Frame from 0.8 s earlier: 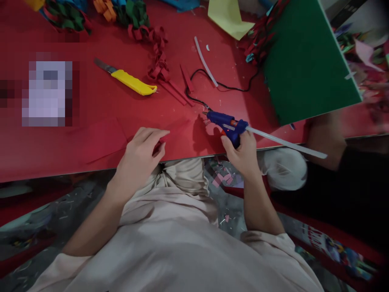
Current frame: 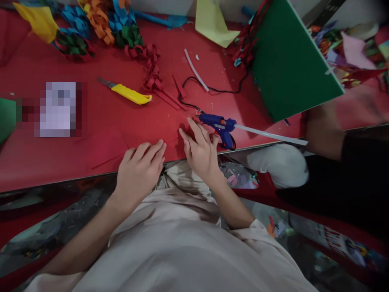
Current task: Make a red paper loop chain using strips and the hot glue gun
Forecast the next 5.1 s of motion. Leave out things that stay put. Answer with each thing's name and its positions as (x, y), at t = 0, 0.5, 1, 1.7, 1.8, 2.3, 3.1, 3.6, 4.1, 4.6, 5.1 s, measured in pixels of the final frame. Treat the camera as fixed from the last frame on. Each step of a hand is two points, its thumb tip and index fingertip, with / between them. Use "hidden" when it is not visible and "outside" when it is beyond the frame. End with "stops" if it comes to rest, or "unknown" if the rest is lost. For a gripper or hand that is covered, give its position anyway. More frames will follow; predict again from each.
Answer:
narrow red paper strip: hidden hidden hidden (161, 183) (160, 182) (160, 173) (160, 163) (153, 173) (149, 170) hidden hidden
small red paper sheet: (109, 150) (109, 150) (109, 150) (109, 150) (109, 150) (109, 150) (109, 150) (109, 150) (109, 150) (102, 148) (133, 147)
left hand: (162, 159)/(167, 145) (164, 160)/(167, 142) (150, 167)/(151, 149) (157, 201)/(170, 196) (154, 205)/(168, 203) (162, 179)/(167, 179) (164, 166)/(167, 162) (152, 166)/(158, 173) (146, 189)/(154, 170) (118, 171)/(121, 155) (108, 161)/(119, 151)
right hand: (184, 141)/(178, 131) (180, 150)/(178, 134) (178, 153)/(178, 140) (169, 165)/(164, 165) (167, 164)/(162, 162) (162, 167)/(163, 143) (160, 170)/(170, 156) (173, 171)/(161, 161) (155, 163)/(158, 161) (180, 129)/(172, 107) (148, 159)/(136, 143)

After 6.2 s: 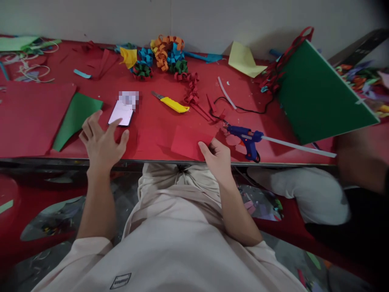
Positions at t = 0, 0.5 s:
small red paper sheet: (190, 144) (185, 161)
left hand: (130, 132)/(119, 119) (179, 151)/(182, 148)
right hand: (199, 143)/(200, 148) (193, 154)/(188, 150)

